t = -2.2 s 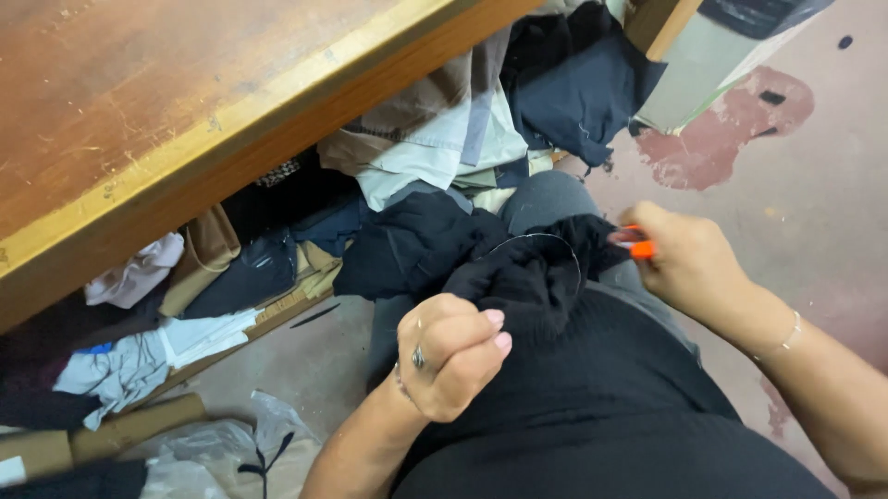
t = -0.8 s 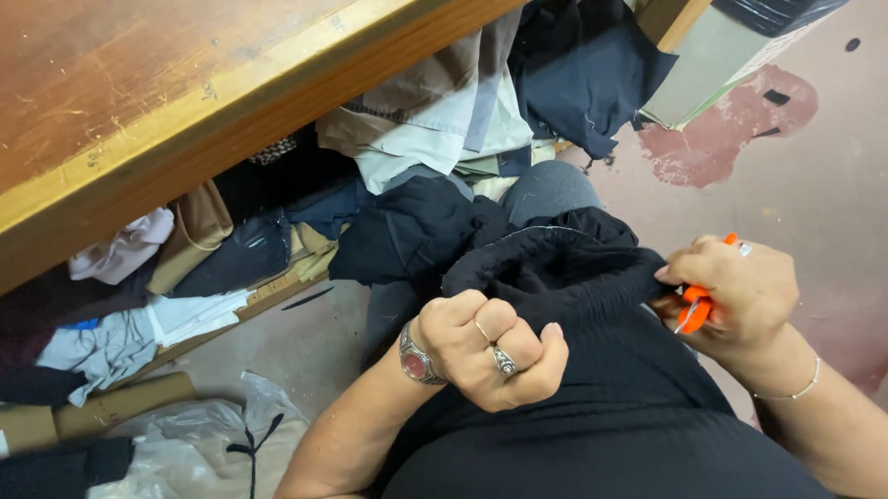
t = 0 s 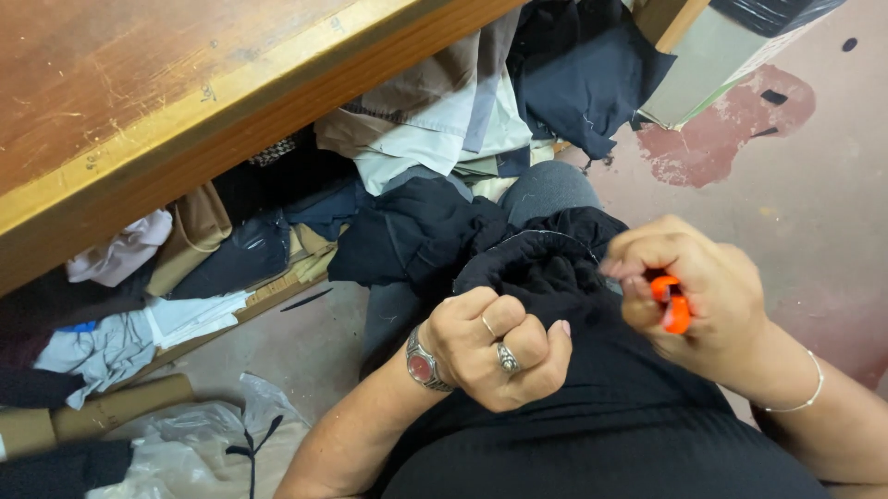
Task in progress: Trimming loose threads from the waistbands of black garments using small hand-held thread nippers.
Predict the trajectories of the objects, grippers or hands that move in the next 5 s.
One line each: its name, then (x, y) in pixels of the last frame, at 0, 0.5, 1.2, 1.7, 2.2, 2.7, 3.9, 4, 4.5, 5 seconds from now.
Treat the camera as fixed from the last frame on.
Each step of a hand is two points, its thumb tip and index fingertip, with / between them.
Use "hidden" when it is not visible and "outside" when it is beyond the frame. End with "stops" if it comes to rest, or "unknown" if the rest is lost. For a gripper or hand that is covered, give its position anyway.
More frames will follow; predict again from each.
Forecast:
black garment with elastic waistband: (516, 261) (510, 249) (532, 253) (532, 244) (536, 240) stops
orange thread nippers: (673, 305) (657, 263) (697, 235) (638, 324) (660, 276) (705, 252) (689, 259) (671, 277) (637, 302) (606, 324)
left hand: (552, 336)/(562, 336) (516, 303)/(538, 306) (539, 296)/(534, 281) (546, 281)/(531, 314) (551, 281)/(528, 314) (548, 276)/(565, 277) (551, 268)/(571, 280) (554, 267)/(581, 255) (565, 270)/(589, 262) (561, 271)/(588, 277)
right hand: (633, 276)/(627, 273) (618, 256)/(614, 245) (647, 230)/(646, 233) (577, 298)/(574, 280) (608, 287)/(615, 288) (640, 245)/(652, 233) (636, 238)/(633, 248) (619, 255)/(625, 262) (583, 279)/(598, 257) (596, 277)/(585, 285)

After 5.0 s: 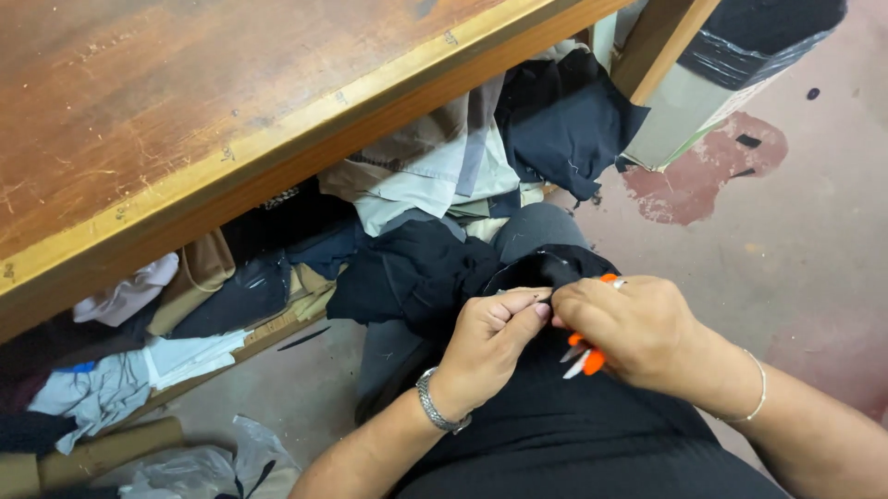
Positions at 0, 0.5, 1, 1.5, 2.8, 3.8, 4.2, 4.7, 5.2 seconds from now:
black garment with elastic waistband: (524, 272) (522, 265) (535, 264) (510, 300) (505, 291) (506, 293) (505, 295) (529, 293) (522, 273)
orange thread nippers: (587, 355) (602, 284) (670, 279) (646, 318) (617, 330) (607, 349) (624, 351) (727, 278) (624, 234)
left hand: (543, 305)/(569, 310) (550, 308)/(556, 296) (545, 320)/(552, 286) (550, 347)/(548, 347) (540, 358)/(538, 357) (554, 371)/(554, 359) (564, 376)/(567, 363) (558, 377)/(558, 364) (528, 297)/(503, 333)
right hand: (576, 310)/(567, 317) (566, 297)/(554, 293) (606, 285)/(612, 271) (591, 346)/(611, 290) (579, 330)/(581, 334) (595, 335)/(585, 313) (599, 333)/(598, 313) (707, 265)/(708, 244) (600, 261)/(614, 194)

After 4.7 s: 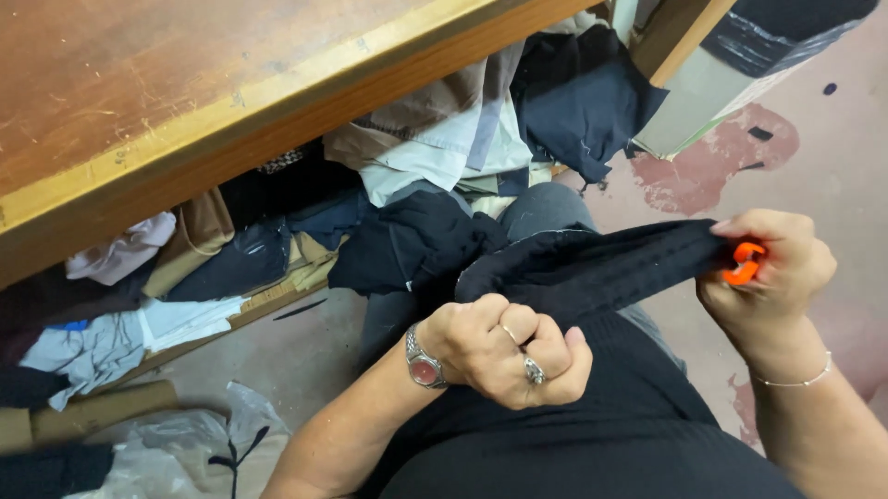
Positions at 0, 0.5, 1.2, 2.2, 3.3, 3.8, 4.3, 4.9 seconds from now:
black garment with elastic waistband: (541, 269) (539, 246) (538, 250) (535, 245) (548, 243) (537, 242) (532, 250) (531, 255)
orange thread nippers: (744, 263) (644, 212) (614, 275) (610, 316) (620, 271) (621, 276) (614, 297) (599, 327)
left hand: (574, 352)/(575, 338) (543, 271)/(515, 306) (539, 265)/(539, 294) (540, 263)/(545, 307) (550, 257)/(540, 222) (562, 271)/(563, 259) (533, 272)/(530, 305) (546, 289)/(541, 298)
right hand: (723, 250)/(727, 228) (617, 239)/(637, 171) (593, 286)/(599, 244) (584, 290)/(579, 266) (571, 279)/(578, 281) (570, 288)/(577, 288) (561, 294)/(568, 300) (570, 290)/(562, 287)

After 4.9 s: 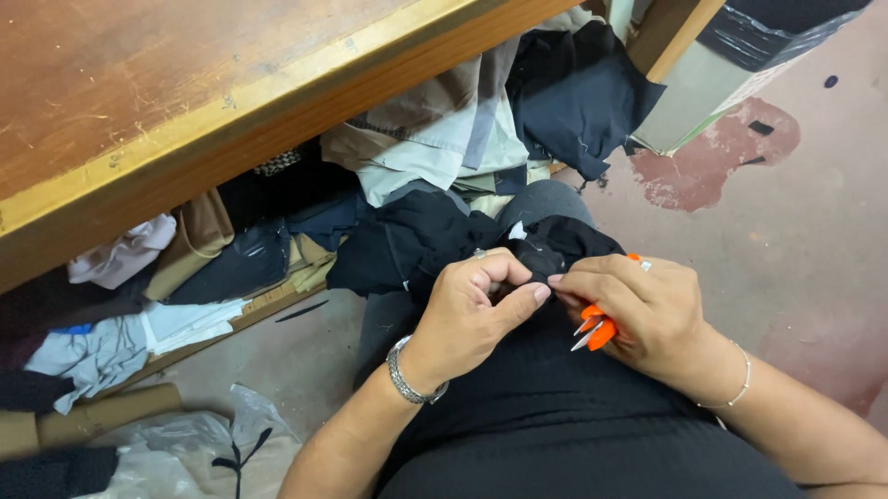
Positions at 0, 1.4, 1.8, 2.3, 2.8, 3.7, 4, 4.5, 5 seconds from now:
black garment with elastic waistband: (527, 255) (536, 249) (546, 238) (562, 245) (542, 238) stops
orange thread nippers: (597, 326) (606, 294) (639, 249) (636, 272) (627, 285) (664, 261) (656, 248) (578, 302) (582, 301)
left hand: (543, 288)/(538, 297) (548, 291)/(553, 302) (552, 264)/(572, 249) (559, 258)/(559, 221) (570, 262)/(575, 268) (562, 275)/(559, 289) (553, 264)/(557, 277) (556, 265)/(558, 263) (557, 271)/(559, 270)
right hand: (567, 290)/(559, 287) (585, 285)/(581, 267) (595, 251)/(586, 220) (590, 271)/(589, 284) (589, 278)/(589, 290) (604, 271)/(608, 253) (650, 275)/(649, 212) (569, 316)/(561, 290) (566, 313)/(570, 293)

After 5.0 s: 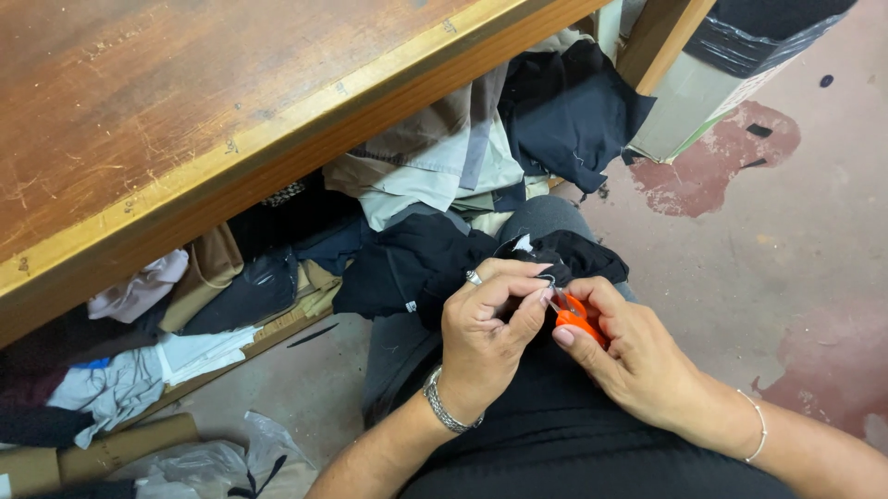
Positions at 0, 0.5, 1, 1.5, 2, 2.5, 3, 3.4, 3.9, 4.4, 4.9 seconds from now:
orange thread nippers: (574, 317) (578, 314) (584, 318) (595, 309) (600, 309) (583, 320) (582, 319) (583, 313) (605, 305) (606, 277) (604, 271)
right hand: (559, 330)/(563, 310) (569, 322)/(576, 333) (582, 322)/(576, 318) (577, 275)/(574, 284) (597, 330)/(583, 294) (570, 334)/(570, 306) (567, 333)/(573, 304) (572, 323)/(578, 312) (573, 296)/(571, 280) (574, 278)/(574, 281) (570, 268)/(567, 265)

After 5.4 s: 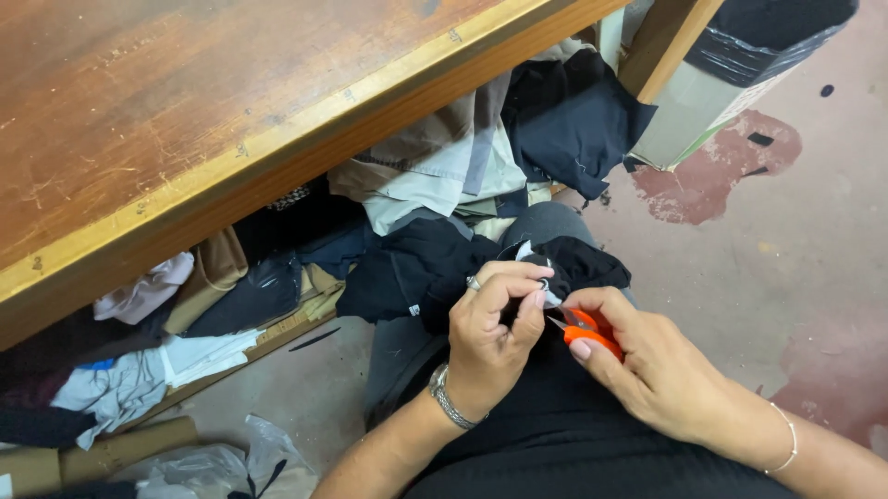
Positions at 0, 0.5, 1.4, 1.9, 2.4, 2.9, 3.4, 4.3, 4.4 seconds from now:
black garment with elastic waistband: (536, 258) (535, 257) (535, 261) (535, 263) (542, 268) (530, 272) (496, 269) (526, 286) (514, 283)
orange thread nippers: (587, 331) (586, 326) (588, 321) (588, 318) (605, 311) (608, 285) (572, 285) (696, 286) (682, 295)
left hand: (537, 290)/(540, 291) (542, 293)/(547, 289) (543, 293)/(550, 291) (548, 294)/(551, 296) (550, 302)/(551, 299) (546, 321)/(544, 323) (509, 345)/(515, 349) (480, 279)/(501, 301) (496, 321)/(513, 312)
right hand: (577, 342)/(570, 318) (576, 335)/(572, 310) (578, 336)/(578, 312) (579, 328)/(581, 315) (572, 310)/(572, 292) (566, 297)/(567, 290) (548, 316)/(514, 312) (640, 266)/(654, 265) (638, 261)/(647, 276)

